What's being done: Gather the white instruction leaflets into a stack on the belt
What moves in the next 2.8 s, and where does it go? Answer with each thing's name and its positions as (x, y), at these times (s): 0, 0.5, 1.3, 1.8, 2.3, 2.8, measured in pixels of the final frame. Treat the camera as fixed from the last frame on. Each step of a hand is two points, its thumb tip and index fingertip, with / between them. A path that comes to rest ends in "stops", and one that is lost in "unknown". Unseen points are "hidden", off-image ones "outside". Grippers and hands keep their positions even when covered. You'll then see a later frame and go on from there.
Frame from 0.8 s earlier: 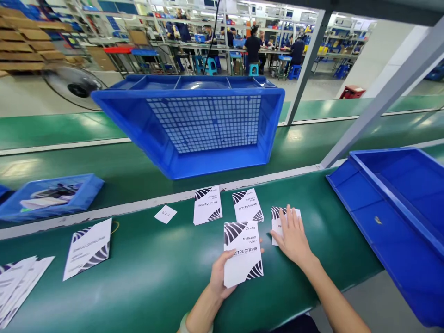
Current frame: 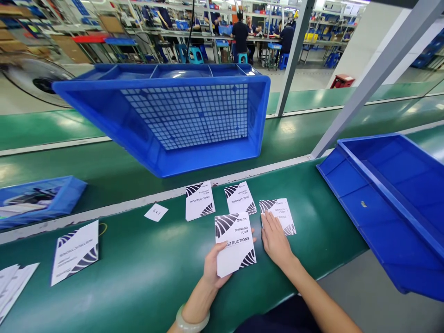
white instruction leaflet: (278, 216) (276, 218) (297, 212) (298, 216) (282, 222) (284, 217)
left hand: (227, 241)/(241, 225) (226, 241)/(239, 224) (225, 241)/(238, 224) (225, 240)/(237, 224) (220, 235)/(239, 223) (229, 245)/(248, 234)
right hand: (266, 230)/(262, 215) (277, 225)/(275, 213) (304, 211)/(303, 209) (303, 215)/(303, 216) (274, 227)/(284, 207) (265, 224)/(267, 211)

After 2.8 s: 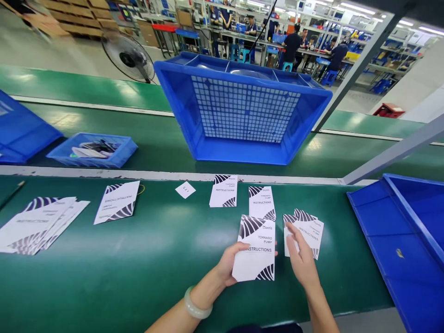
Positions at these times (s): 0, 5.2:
left hand: (249, 246)/(267, 241) (252, 255)/(261, 248)
right hand: (287, 237)/(288, 224) (299, 234)/(299, 240)

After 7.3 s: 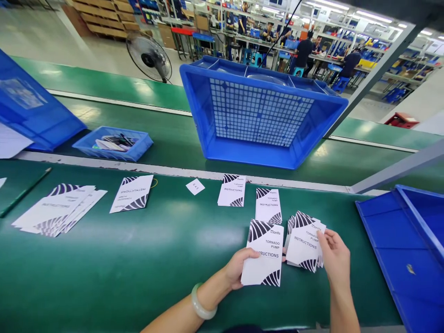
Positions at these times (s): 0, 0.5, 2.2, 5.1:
stack of white instruction leaflets: (263, 253) (263, 254) (261, 255) (285, 268)
loose pile of white leaflets: (308, 239) (308, 239) (308, 239) (285, 252)
left hand: (261, 255)/(279, 247) (260, 259)/(275, 253) (261, 262)/(273, 253) (259, 286)/(253, 256)
right hand: (317, 236)/(321, 233) (284, 241)/(285, 241) (287, 239)/(292, 228) (292, 241)/(297, 228)

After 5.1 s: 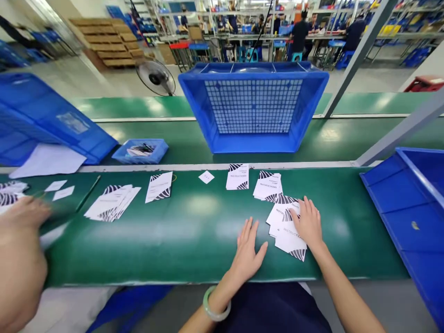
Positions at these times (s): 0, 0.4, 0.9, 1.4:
stack of white instruction leaflets: (289, 233) (273, 249) (234, 259) (234, 253)
loose pile of white leaflets: (288, 220) (273, 235) (234, 251) (232, 246)
left hand: (265, 243)/(259, 223) (255, 277)/(257, 257) unknown
right hand: (294, 209)/(299, 200) (280, 229)/(287, 216) (238, 247)/(247, 227) (245, 235)/(249, 219)

